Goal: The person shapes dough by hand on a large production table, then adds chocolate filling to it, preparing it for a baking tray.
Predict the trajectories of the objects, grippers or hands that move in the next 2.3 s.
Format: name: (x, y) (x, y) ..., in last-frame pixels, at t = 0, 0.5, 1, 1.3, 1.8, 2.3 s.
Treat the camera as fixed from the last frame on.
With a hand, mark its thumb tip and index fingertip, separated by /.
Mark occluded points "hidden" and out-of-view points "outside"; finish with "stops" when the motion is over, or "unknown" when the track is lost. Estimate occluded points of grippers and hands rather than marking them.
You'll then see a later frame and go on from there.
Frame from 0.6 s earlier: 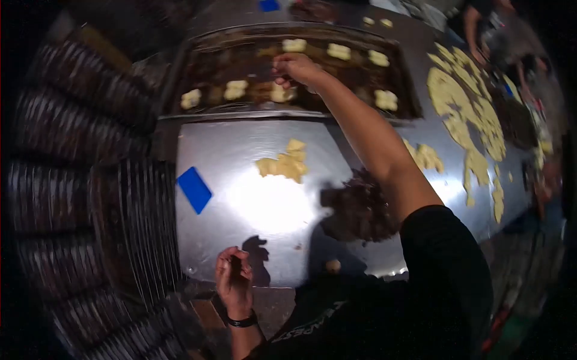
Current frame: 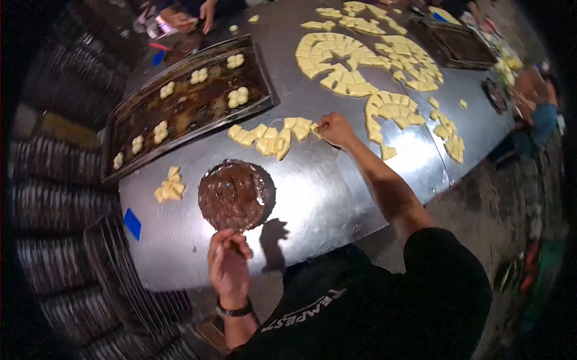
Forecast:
yellow dough piece: (316, 130) (313, 243) (240, 272) (225, 237) (268, 251) (285, 250)
left hand: (218, 247)/(229, 232) (296, 232)/(286, 230) (227, 271)/(222, 258) (219, 273)/(221, 268) (244, 250)/(266, 233) (271, 251)/(276, 247)
right hand: (320, 127)/(323, 125) (315, 241)/(302, 226) (258, 259)/(237, 254) (253, 216)/(243, 214) (284, 231)/(262, 224) (303, 238)/(293, 230)

